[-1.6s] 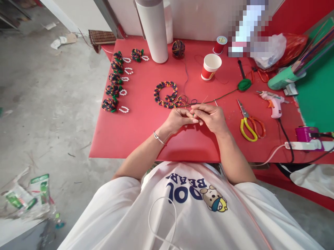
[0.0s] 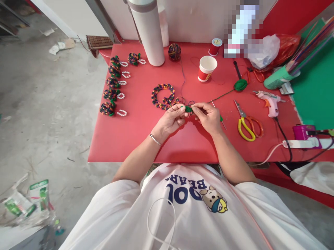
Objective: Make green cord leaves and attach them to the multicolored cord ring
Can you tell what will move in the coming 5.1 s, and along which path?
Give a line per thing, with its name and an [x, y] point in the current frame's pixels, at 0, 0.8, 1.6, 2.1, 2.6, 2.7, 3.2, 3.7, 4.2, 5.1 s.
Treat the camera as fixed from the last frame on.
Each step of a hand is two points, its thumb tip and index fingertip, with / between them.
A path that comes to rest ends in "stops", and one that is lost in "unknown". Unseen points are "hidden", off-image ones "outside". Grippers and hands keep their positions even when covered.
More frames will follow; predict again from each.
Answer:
green cord leaf with tail: [188, 109] [177, 100] [175, 99] [175, 99] [177, 98] [177, 98] [179, 100] [181, 102] [180, 101] [180, 106]
left hand: [188, 107]/[182, 108] [181, 102]/[175, 100] [178, 100]/[172, 102] [179, 101]/[171, 102] [182, 103]/[175, 98] [182, 103]/[175, 97] [180, 103]/[177, 96] [179, 102]/[179, 99] [182, 104]/[178, 98] [182, 104]/[179, 104]
right hand: [193, 106]/[191, 108] [191, 113]/[189, 113] stops

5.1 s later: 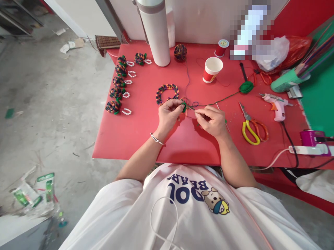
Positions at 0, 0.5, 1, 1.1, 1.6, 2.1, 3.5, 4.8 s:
left hand: [186, 105]/[183, 104] [186, 104]/[183, 106] [183, 106]/[183, 107] [182, 107]/[183, 108] [179, 108]/[182, 108] [179, 107]/[182, 109] [180, 104]/[180, 101] [185, 104]/[181, 100]

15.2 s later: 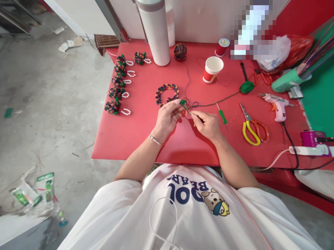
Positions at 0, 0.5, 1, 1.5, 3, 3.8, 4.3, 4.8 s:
left hand: [180, 100]/[179, 101] [182, 102]/[179, 101] [185, 104]/[181, 101] [185, 104]/[182, 101] [186, 105]/[181, 102] [186, 105]/[180, 102] [186, 105]/[181, 102] [184, 102]/[180, 101]

